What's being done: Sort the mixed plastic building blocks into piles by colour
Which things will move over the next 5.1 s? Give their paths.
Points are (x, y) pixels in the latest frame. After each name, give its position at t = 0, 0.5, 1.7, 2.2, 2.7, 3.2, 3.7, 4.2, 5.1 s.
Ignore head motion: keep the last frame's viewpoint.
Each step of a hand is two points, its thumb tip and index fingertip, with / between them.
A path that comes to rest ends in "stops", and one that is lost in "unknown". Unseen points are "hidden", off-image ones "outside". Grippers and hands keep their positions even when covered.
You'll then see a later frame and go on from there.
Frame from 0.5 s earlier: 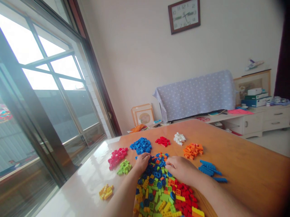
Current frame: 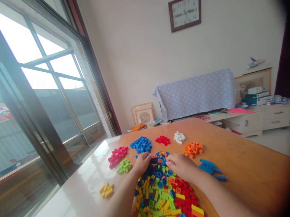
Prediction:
left hand: (152, 155)/(153, 159) (163, 152)/(164, 152) (172, 160)/(172, 160) (145, 152)/(148, 151) (138, 155)/(138, 155) (140, 154)/(141, 152) (152, 159)/(153, 157) (151, 158)/(152, 158) (156, 167)/(157, 161)
right hand: (169, 162)/(170, 166) (176, 153)/(172, 148) (177, 164)/(170, 152) (176, 162)/(170, 151) (175, 161)/(169, 151) (174, 161)/(168, 154) (171, 160)/(168, 157) (171, 160)/(168, 157) (162, 164)/(159, 165)

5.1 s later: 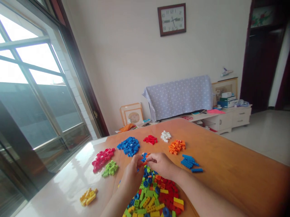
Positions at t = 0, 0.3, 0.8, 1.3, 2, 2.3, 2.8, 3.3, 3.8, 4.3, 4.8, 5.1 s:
small orange block: (145, 163) (146, 166) (175, 145) (176, 147) hidden hidden hidden hidden hidden hidden hidden hidden
long blue block: hidden hidden hidden hidden hidden hidden hidden hidden (143, 166) (153, 174) (189, 162) (190, 162)
left hand: (143, 167)/(144, 160) (144, 169)/(144, 162) (129, 162)/(129, 159) (128, 164)/(128, 164) (125, 175)/(128, 172) (131, 178)/(133, 173) (131, 179)/(133, 174) (131, 174)/(133, 170) (140, 170)/(142, 168) (150, 179)/(152, 177) (137, 169)/(139, 168) (136, 169)/(137, 169)
right hand: (148, 163)/(145, 164) (150, 165)/(149, 166) (177, 145)/(178, 148) (177, 148)/(178, 151) (162, 157)/(162, 157) (158, 158)/(156, 158) (152, 160)/(150, 161) (149, 155)/(150, 160) (144, 165)/(146, 169) (156, 177)/(155, 174) (188, 162)/(187, 160) (188, 163)/(188, 161)

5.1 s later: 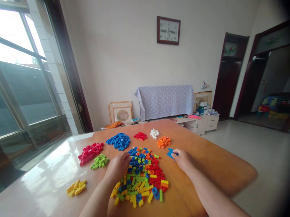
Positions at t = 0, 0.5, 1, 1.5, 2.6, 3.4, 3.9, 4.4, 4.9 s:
left hand: (130, 159)/(130, 159) (129, 158)/(129, 159) (128, 158)/(128, 158) (125, 158)/(125, 159) (123, 165)/(125, 162) (127, 165)/(130, 162) (128, 166)/(131, 164) (130, 167)/(132, 165) (131, 167)/(133, 166)
right hand: (173, 154)/(173, 153) (179, 157)/(179, 160) (180, 160)/(179, 158) (181, 155)/(180, 156) (140, 159)/(138, 160) (142, 162)/(141, 165) (140, 165)/(139, 168) stops

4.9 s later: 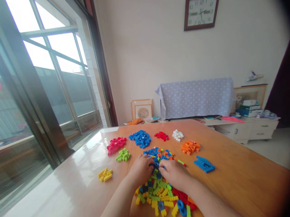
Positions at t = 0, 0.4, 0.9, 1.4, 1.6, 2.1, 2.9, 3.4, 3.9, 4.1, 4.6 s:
left hand: (152, 168)/(155, 167) (152, 168)/(154, 168) (151, 168)/(155, 163) (151, 169)/(155, 165) (151, 169)/(154, 166) (146, 160)/(149, 157) (143, 145)/(142, 146) unknown
right hand: (162, 169)/(162, 171) (162, 168)/(162, 171) (162, 169)/(162, 171) (165, 165)/(165, 168) (164, 165)/(165, 168) (164, 162)/(165, 167) (166, 159)/(166, 165) (167, 158)/(166, 162) (167, 158)/(167, 163) (167, 158)/(167, 163) (169, 161)/(165, 161)

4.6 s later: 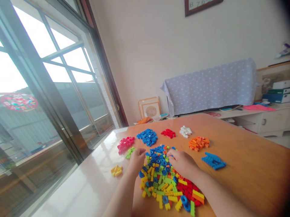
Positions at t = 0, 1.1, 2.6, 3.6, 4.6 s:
left hand: (146, 153)/(146, 152) (146, 158)/(148, 159) (127, 154)/(128, 153) (144, 163)/(148, 161) (144, 160)/(145, 159)
right hand: (172, 157)/(169, 158) (169, 158)/(170, 163) (168, 160)/(170, 166) stops

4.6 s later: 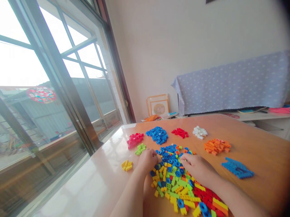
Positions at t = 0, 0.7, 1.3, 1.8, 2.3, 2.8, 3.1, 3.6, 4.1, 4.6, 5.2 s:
left hand: (155, 158)/(156, 157) (138, 149)/(140, 147) (156, 153)/(157, 154) (164, 156)/(165, 157) (158, 150)/(161, 151) (158, 154)/(162, 153) (155, 157)/(160, 156) (159, 160)/(162, 158) (158, 159)/(158, 160) (156, 159)/(158, 158) (156, 156)/(158, 153)
right hand: (183, 161)/(186, 168) (183, 160)/(186, 167) (174, 177)/(170, 167) (174, 174)/(168, 167) (179, 163)/(170, 155) (183, 157)/(177, 155) (184, 159)/(179, 160) (183, 159)/(179, 162) (183, 159)/(179, 162) (175, 160)/(173, 163) (160, 158)/(159, 157)

